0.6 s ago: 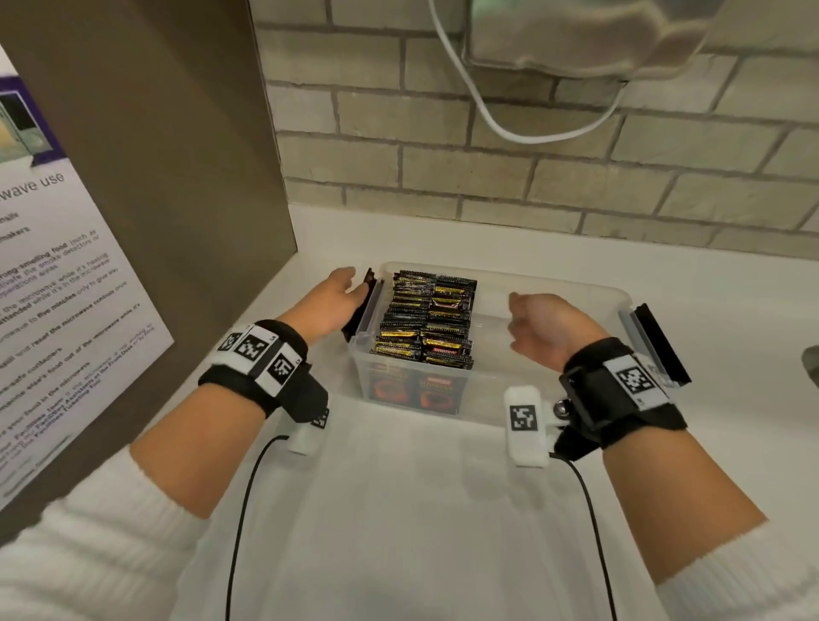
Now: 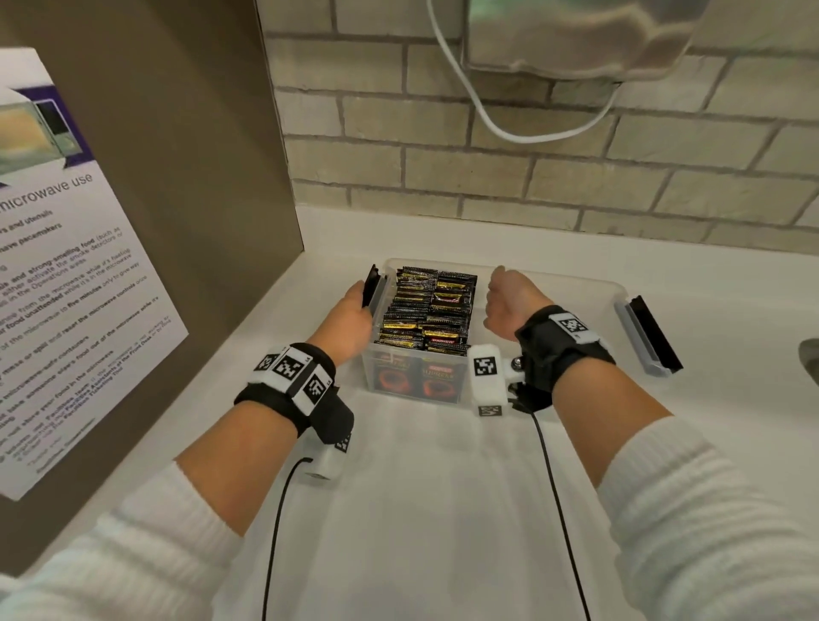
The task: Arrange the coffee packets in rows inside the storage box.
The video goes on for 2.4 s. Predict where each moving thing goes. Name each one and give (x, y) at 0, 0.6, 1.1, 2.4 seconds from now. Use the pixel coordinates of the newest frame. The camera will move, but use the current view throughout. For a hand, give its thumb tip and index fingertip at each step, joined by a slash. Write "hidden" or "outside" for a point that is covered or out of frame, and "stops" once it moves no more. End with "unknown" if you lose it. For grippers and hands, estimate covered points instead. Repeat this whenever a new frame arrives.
clear plastic storage box with black latches holding coffee packets: (507, 339) (507, 339) (496, 337) (373, 265)
left hand: (369, 307)/(380, 290) (367, 302)/(371, 283) (388, 318)/(384, 311) (259, 263)/(246, 256)
right hand: (490, 280)/(490, 290) (542, 264)/(534, 271) (631, 354)/(653, 344) (455, 257)/(472, 259)

